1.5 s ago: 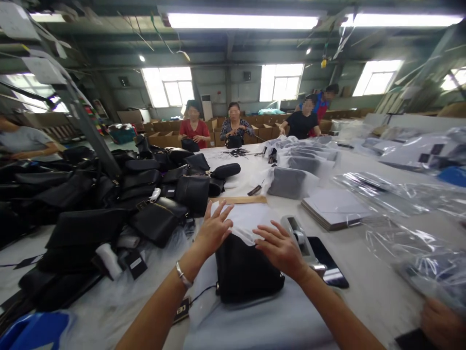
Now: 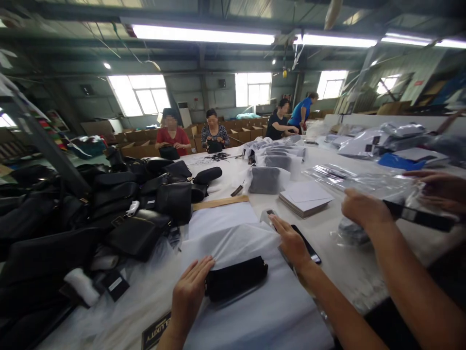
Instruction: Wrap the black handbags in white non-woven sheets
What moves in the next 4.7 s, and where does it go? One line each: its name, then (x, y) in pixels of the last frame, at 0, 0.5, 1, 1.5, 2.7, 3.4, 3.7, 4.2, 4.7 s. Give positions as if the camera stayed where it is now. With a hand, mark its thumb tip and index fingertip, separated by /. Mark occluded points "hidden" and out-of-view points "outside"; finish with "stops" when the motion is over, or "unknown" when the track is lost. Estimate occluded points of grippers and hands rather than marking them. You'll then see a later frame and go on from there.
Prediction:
white non-woven sheet: (234, 245) (233, 245) (232, 249) (233, 253) (237, 281) (239, 286) stops
left hand: (200, 274)/(215, 261) (201, 275)/(215, 263) (206, 283)/(218, 271) (236, 277)/(238, 259) (236, 278)/(236, 264) stops
right hand: (286, 238)/(270, 217) (276, 222)/(270, 219) (231, 282)/(225, 253) (261, 300)/(252, 287) (276, 320)/(277, 325) outside/(279, 349) outside outside (273, 294)/(270, 293)

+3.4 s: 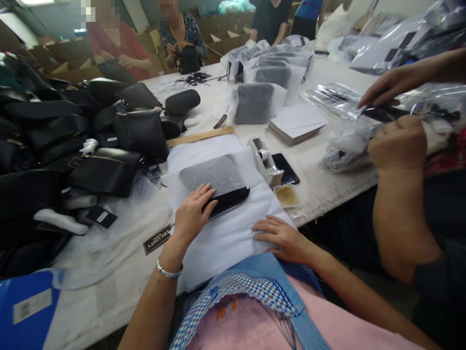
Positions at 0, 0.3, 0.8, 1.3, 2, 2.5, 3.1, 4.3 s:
white non-woven sheet: (221, 206) (221, 207) (220, 207) (217, 208) (215, 195) (217, 190) (214, 191) (209, 188)
right hand: (265, 249)/(253, 240) (265, 251)/(255, 242) (261, 244)/(257, 242) (251, 208)/(248, 207) (230, 168)/(230, 171) (229, 167)/(228, 169) (229, 181)/(218, 183) (221, 177)/(222, 175)

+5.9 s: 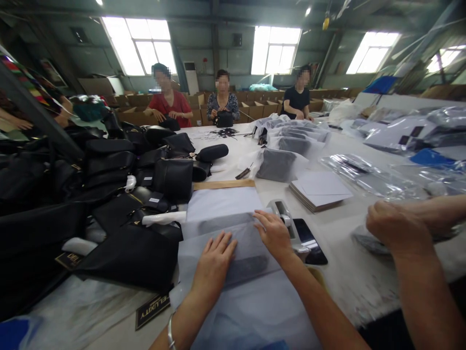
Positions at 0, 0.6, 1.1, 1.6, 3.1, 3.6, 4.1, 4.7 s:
piece of clear tape: hidden hidden (309, 257) (313, 255) hidden hidden hidden (240, 231)
right hand: (257, 223)/(252, 216) (300, 239)/(295, 241) (319, 257)/(312, 252) (313, 261)/(309, 260) (349, 218)/(340, 235) unknown

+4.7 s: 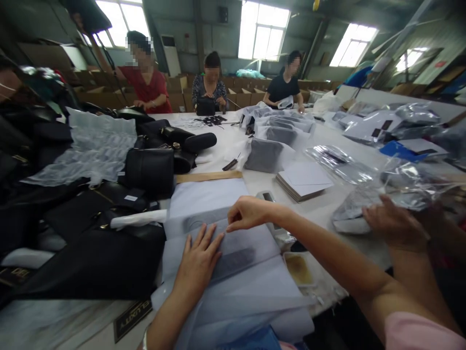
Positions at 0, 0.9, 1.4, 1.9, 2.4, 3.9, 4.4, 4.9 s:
piece of clear tape: hidden hidden hidden (300, 251) (300, 246) (213, 225) (215, 225) (218, 226)
right hand: (228, 233)/(233, 230) (261, 202)/(261, 196) (284, 230)/(280, 233) (298, 252)/(292, 251) (306, 252)/(300, 252) (222, 213)/(220, 222) (225, 213)/(220, 224) (225, 214)/(223, 228)

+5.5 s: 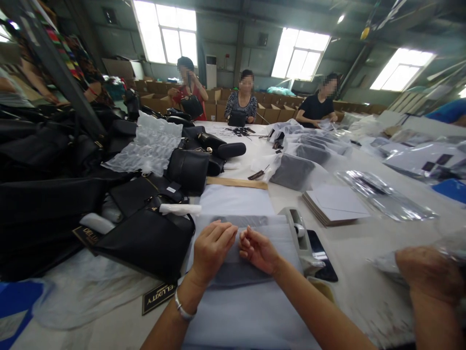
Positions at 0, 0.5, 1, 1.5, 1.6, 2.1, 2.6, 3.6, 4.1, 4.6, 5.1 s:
piece of clear tape: (240, 231) (233, 243) (218, 232) (222, 223) (222, 223) (230, 234) (232, 236) (227, 235) (223, 237) (222, 231) (226, 231)
left hand: (233, 234)/(237, 229) (221, 244)/(224, 227) (220, 244)/(213, 221) (218, 244)/(214, 222) (218, 244)/(215, 222) (228, 239)/(227, 227) (228, 241)/(231, 235) (221, 243)/(228, 238) (216, 245)/(223, 240) (219, 243)/(224, 240) (220, 248)/(224, 244)
right hand: (248, 227)/(243, 238) (239, 236)/(234, 246) (224, 233)/(229, 232) (222, 226)/(231, 224) (222, 219)/(229, 226) (244, 215)/(238, 229) (244, 222)/(239, 235) (233, 234)/(232, 237) (228, 234)/(226, 231) (226, 230)/(224, 224) (239, 211)/(239, 208)

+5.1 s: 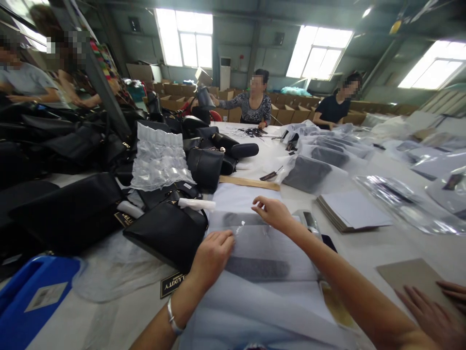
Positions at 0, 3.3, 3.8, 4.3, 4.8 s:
black handbag: (253, 247) (323, 169) (322, 175) stops
white non-woven sheet: (253, 247) (331, 166) (320, 173) stops
black handbag with white-wrapped handle: (167, 234) (167, 234) (167, 234) (184, 237) (172, 248)
left hand: (234, 242)/(237, 239) (313, 163)/(311, 156) unknown
right hand: (253, 209)/(253, 207) (346, 174)/(346, 172) unknown

